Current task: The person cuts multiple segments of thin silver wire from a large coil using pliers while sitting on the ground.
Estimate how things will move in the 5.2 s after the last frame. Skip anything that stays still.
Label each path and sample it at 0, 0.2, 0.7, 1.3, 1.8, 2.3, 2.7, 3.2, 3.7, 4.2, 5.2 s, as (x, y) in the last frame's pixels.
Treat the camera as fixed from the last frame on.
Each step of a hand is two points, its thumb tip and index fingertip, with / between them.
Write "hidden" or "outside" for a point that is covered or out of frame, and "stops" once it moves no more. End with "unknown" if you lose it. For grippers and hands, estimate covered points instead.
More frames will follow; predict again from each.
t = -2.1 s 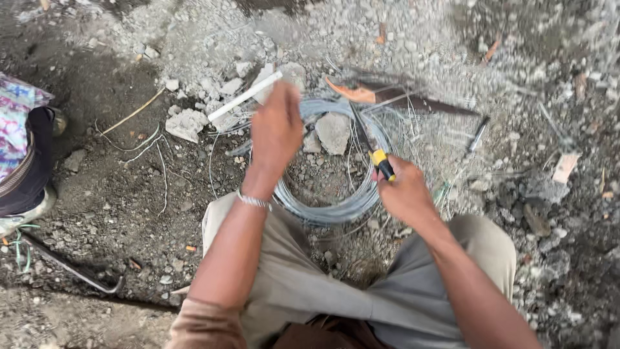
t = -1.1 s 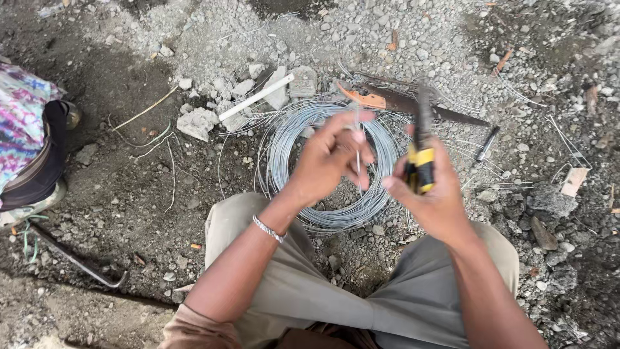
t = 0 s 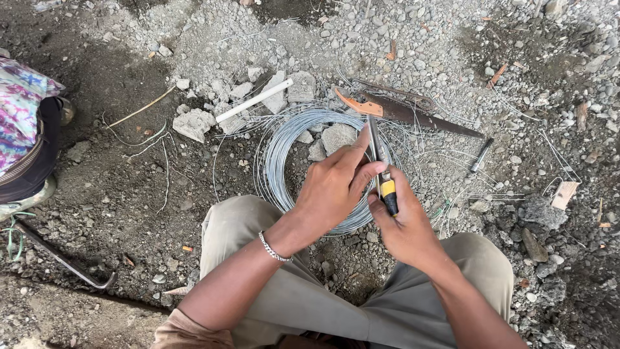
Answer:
yellow and black pliers: (383, 173) (441, 154) (458, 143) (363, 179) (383, 165) (467, 143) (363, 171) stops
thin silver wire segment: (374, 163) (431, 167) (419, 209) (306, 158) (313, 171) (346, 160) (335, 130) (349, 152) (357, 158) (358, 157) (344, 145)
left hand: (378, 166)/(367, 126) (389, 183)/(387, 167) (403, 219)/(410, 228) (262, 90)/(277, 93) (260, 95)/(258, 100) (342, 164)/(349, 162) (332, 137)/(341, 135) (347, 156)/(347, 159) (355, 163)/(356, 165) (356, 164)/(356, 165) (343, 153)/(346, 156)
right hand: (371, 201)/(376, 174) (414, 178)/(420, 146) (452, 153)/(442, 129) (348, 207)/(346, 176) (362, 190)/(367, 161) (433, 153)/(451, 128) (365, 205)/(364, 198) (363, 205)/(361, 196) (364, 203)/(362, 183) (360, 197)/(356, 198) (366, 201)/(358, 187)

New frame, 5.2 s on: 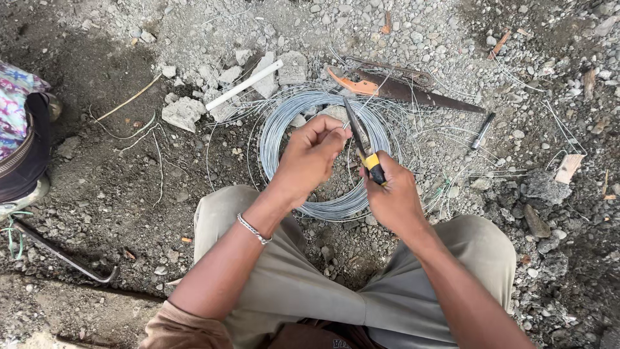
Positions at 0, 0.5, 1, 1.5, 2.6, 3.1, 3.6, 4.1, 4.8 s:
yellow and black pliers: (367, 153) (364, 164) (369, 165) (381, 172) (390, 152) (388, 154) (400, 157) (444, 135) (443, 143)
thin silver wire segment: hidden hidden hidden (267, 56) (375, 135) (376, 139) (390, 154) (417, 204) (329, 168)
left hand: (343, 135)/(347, 138) (331, 130)/(329, 128) (322, 89)/(311, 48) (257, 63)/(262, 57) (374, 149)/(377, 142) (372, 154)/(375, 148) (381, 157)/(374, 154) (401, 217)/(408, 229) (328, 126)/(334, 135)
right hand: (369, 184)/(360, 171) (372, 191)/(360, 181) (375, 194)/(363, 184) (386, 213)/(385, 204) (363, 177)/(379, 156) (362, 176)/(379, 163) (381, 174)/(385, 162) (436, 147)/(424, 128) (423, 147)/(425, 141)

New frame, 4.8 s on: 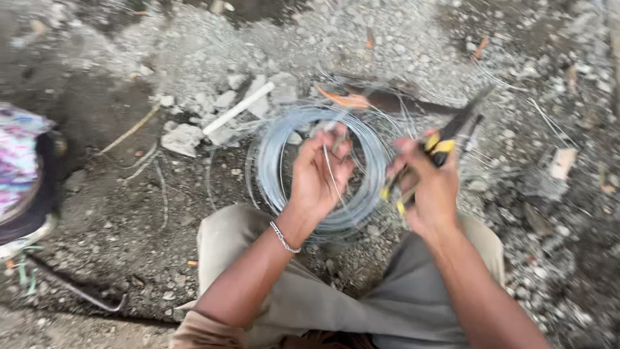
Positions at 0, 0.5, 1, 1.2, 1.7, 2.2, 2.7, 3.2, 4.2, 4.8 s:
yellow and black pliers: (439, 143) (348, 186) (368, 172) (378, 161) (389, 151) (364, 160) (368, 161) (370, 164) (367, 166) (369, 159)
thin silver wire segment: (331, 174) (272, 173) (310, 174) (364, 175) (340, 135) (339, 133) (349, 148) (354, 152) (351, 153) (324, 222)
left hand: (328, 135)/(334, 144) (219, 99)/(227, 121) (268, 100)/(263, 96) (356, 180)/(354, 166) (334, 146)/(336, 133) (336, 142)/(337, 140) (345, 156)/(348, 153) (349, 159)/(352, 158) (348, 158)/(349, 159) (330, 151)/(343, 155)
right hand: (419, 149)/(422, 143) (334, 213)/(331, 188) (353, 191)/(351, 172) (369, 183)/(368, 157) (386, 184)/(384, 168) (373, 202)/(359, 183) (378, 204)/(369, 188) (374, 195)/(367, 178) (372, 203)/(365, 188) (380, 185)/(378, 175)

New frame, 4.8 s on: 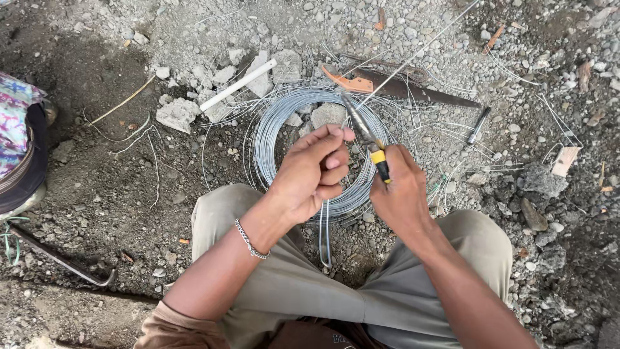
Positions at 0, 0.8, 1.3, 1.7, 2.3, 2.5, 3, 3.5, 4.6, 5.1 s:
yellow and black pliers: (373, 145) (391, 142) (391, 148) (352, 183) (428, 134) (374, 156) (382, 152) (384, 156) (432, 133) (455, 118)
thin silver wire segment: hidden hidden hidden hidden (342, 136) (356, 155) (369, 131) (370, 135) (417, 157) (418, 185)
left hand: (335, 135)/(348, 139) (329, 125)/(343, 131) (342, 89)/(316, 45) (370, 97)/(383, 93) (343, 108)/(358, 85) (362, 130)/(362, 100) (374, 148)/(370, 130) (375, 154)/(371, 133) (386, 166)/(386, 168) (399, 198)/(405, 207)
right hand: (382, 173)/(381, 162) (398, 173)/(389, 165) (394, 180)/(388, 174) (368, 218)/(359, 211) (387, 170)/(409, 133) (347, 182)/(366, 163) (357, 174)/(372, 168) (358, 175)/(373, 169) (411, 149)/(410, 133) (456, 125)/(435, 115)

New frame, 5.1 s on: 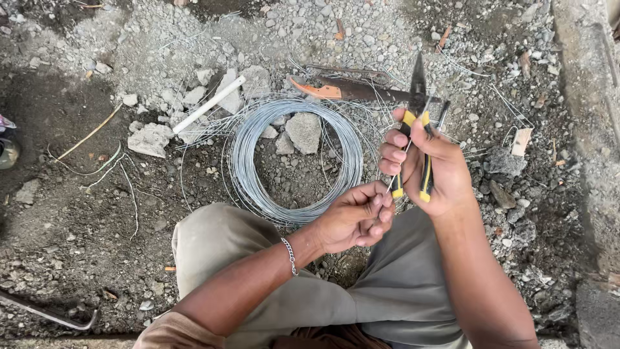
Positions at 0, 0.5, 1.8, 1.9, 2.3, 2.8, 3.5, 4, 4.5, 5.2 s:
yellow and black pliers: (417, 116) (433, 120) (367, 151) (374, 144) (376, 140) (333, 154) (335, 154) (337, 159) (334, 154) (332, 165)
thin silver wire segment: (393, 182) (390, 143) (307, 176) (336, 175) (313, 137) (302, 125) (319, 142) (322, 146) (320, 144) (309, 139)
left hand: (377, 197)/(384, 205) (350, 165)/(349, 168) (263, 120)/(252, 118) (317, 157)/(318, 149) (309, 141)/(314, 142) (301, 132)/(308, 131) (315, 148)/(319, 147) (318, 152)/(324, 155) (316, 149)/(320, 150) (302, 150)/(304, 149)
right hand: (418, 123)/(399, 116) (427, 135)/(417, 111) (343, 177)/(351, 155) (352, 171)/(359, 147) (367, 152)/(374, 124) (342, 202)/(328, 181) (348, 194)/(344, 186) (343, 196)/(324, 178) (335, 188)/(330, 169) (345, 203)/(334, 189)

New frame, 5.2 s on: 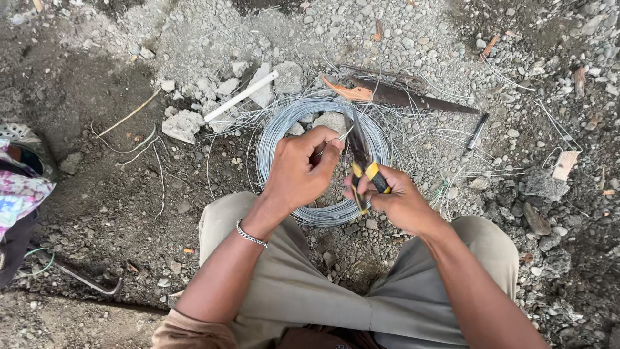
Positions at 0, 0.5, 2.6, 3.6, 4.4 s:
yellow and black pliers: (363, 165) (361, 168) (448, 141) (378, 176) (379, 175)
thin silver wire segment: hidden hidden (215, 80) (370, 166) (368, 163)
left hand: (335, 147)/(338, 147) (334, 141)/(337, 146) (213, 27)/(214, 36) (365, 187)/(369, 180) (362, 187)/(368, 179)
right hand: (372, 205)/(363, 190) (363, 198)/(363, 193) (435, 164)/(443, 155) (350, 202)/(369, 187) (348, 202)/(368, 183)

